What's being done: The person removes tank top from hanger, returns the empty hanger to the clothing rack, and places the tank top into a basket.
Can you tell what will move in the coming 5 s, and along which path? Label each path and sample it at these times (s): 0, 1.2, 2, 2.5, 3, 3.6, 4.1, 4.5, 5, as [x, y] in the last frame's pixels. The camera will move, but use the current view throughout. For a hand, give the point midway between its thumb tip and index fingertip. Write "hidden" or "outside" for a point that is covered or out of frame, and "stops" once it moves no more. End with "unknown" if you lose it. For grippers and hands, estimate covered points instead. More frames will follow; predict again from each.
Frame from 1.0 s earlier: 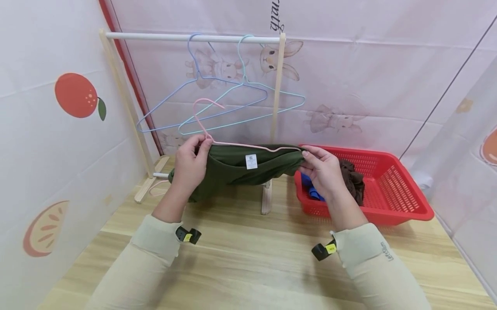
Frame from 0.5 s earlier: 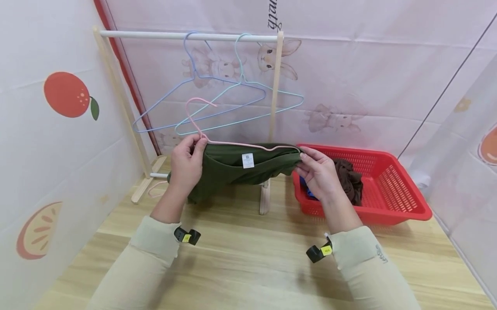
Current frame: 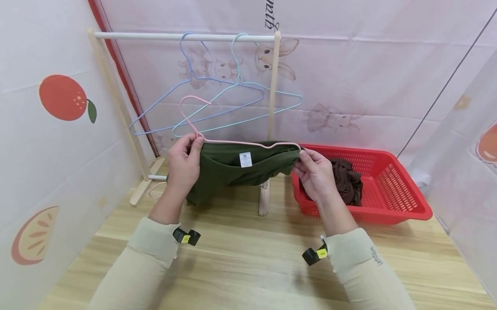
dark green tank top: [231, 168] [235, 171] [236, 174] [239, 176] [240, 179] [240, 182] [240, 186] stops
pink wire hanger: [208, 146] [224, 150] [238, 150] [241, 151] [242, 151] [247, 155] [251, 155] [253, 156] [257, 156]
left hand: [199, 138] [217, 139] [230, 142] [233, 144] [235, 145] [241, 149] [247, 152] [249, 154] [250, 156]
right hand: [296, 151] [273, 159] [256, 171] [262, 166] [278, 159] [257, 147] [240, 146] [244, 148] [248, 147]

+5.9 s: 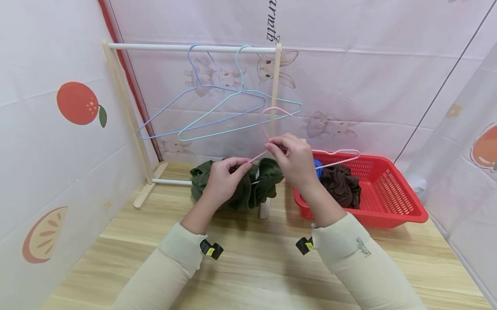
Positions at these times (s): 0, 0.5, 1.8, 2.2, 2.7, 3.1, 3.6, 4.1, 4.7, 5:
dark green tank top: [245, 186] [246, 186] [244, 186] [247, 185] [247, 185] [245, 196] [243, 194] [240, 192] stops
pink wire hanger: [272, 155] [278, 154] [299, 150] [305, 149] [311, 149] [311, 151] [313, 150] [313, 151] [309, 155] [309, 158]
left hand: [248, 164] [248, 164] [237, 163] [229, 158] [218, 153] [218, 154] [220, 155] [221, 159] [234, 169] [223, 162]
right hand: [263, 145] [269, 144] [293, 134] [299, 132] [307, 132] [308, 133] [311, 133] [311, 133] [307, 137] [303, 140]

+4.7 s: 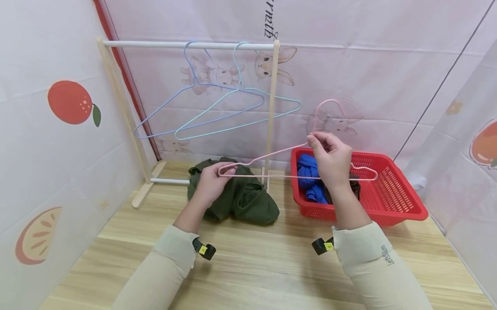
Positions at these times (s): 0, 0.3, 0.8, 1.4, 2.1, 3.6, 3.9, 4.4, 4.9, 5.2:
pink wire hanger: [308, 153] [308, 156] [281, 168] [261, 169] [204, 148] [121, 90] [133, 88] [147, 92] [153, 96] [157, 94]
left hand: [232, 168] [221, 161] [248, 159] [261, 160] [204, 133] [123, 69] [135, 68] [147, 77] [151, 85] [152, 84]
right hand: [305, 136] [302, 138] [275, 152] [258, 155] [256, 154] [249, 183] [247, 192] [246, 198] stops

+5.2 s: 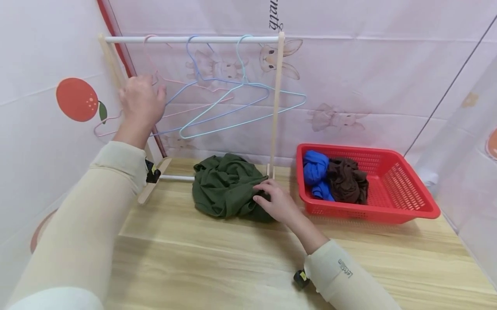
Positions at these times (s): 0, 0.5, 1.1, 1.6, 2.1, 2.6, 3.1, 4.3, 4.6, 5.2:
dark green tank top: [231, 188] [231, 188] [231, 188] [234, 188] [233, 183] [230, 181] [229, 181] [241, 180] stops
left hand: [155, 81] [156, 87] [212, 140] [245, 179] [259, 189] [257, 184] [255, 181] [248, 180] [246, 177] [239, 170]
right hand: [250, 193] [250, 195] [248, 203] [252, 202] [259, 185] [250, 186] [255, 185] [264, 186] [259, 190] [247, 186]

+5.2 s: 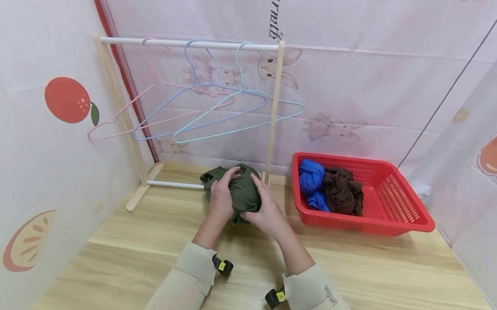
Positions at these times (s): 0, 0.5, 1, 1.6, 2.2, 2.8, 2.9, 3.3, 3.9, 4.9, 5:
dark green tank top: [239, 189] [243, 189] [244, 188] [246, 190] [246, 191] [251, 196] [251, 197] [245, 193] [248, 191] [252, 196] [251, 196]
left hand: [234, 176] [247, 182] [248, 191] [249, 183] [251, 185] [258, 188] [258, 188] [245, 182] [243, 178] [245, 184] [244, 184]
right hand: [243, 193] [246, 192] [249, 191] [251, 192] [253, 185] [254, 185] [254, 185] [250, 188] [242, 199] [250, 192] [251, 193]

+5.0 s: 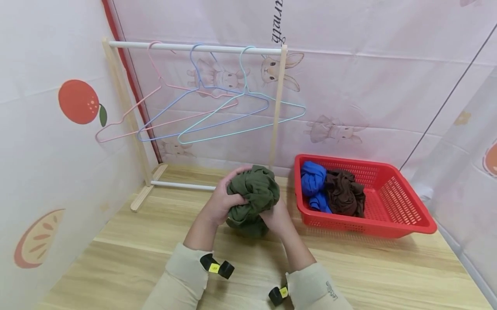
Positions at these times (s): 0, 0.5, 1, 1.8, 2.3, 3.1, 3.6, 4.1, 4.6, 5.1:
dark green tank top: [253, 196] [251, 194] [253, 193] [261, 194] [266, 188] [270, 186] [272, 187] [286, 187] [303, 183] [331, 181]
left hand: [247, 184] [243, 179] [242, 177] [253, 186] [264, 195] [254, 177] [262, 178] [278, 179] [297, 177] [320, 175]
right hand: [254, 194] [258, 194] [263, 186] [271, 174] [270, 175] [273, 179] [275, 180] [286, 178] [303, 175] [328, 173]

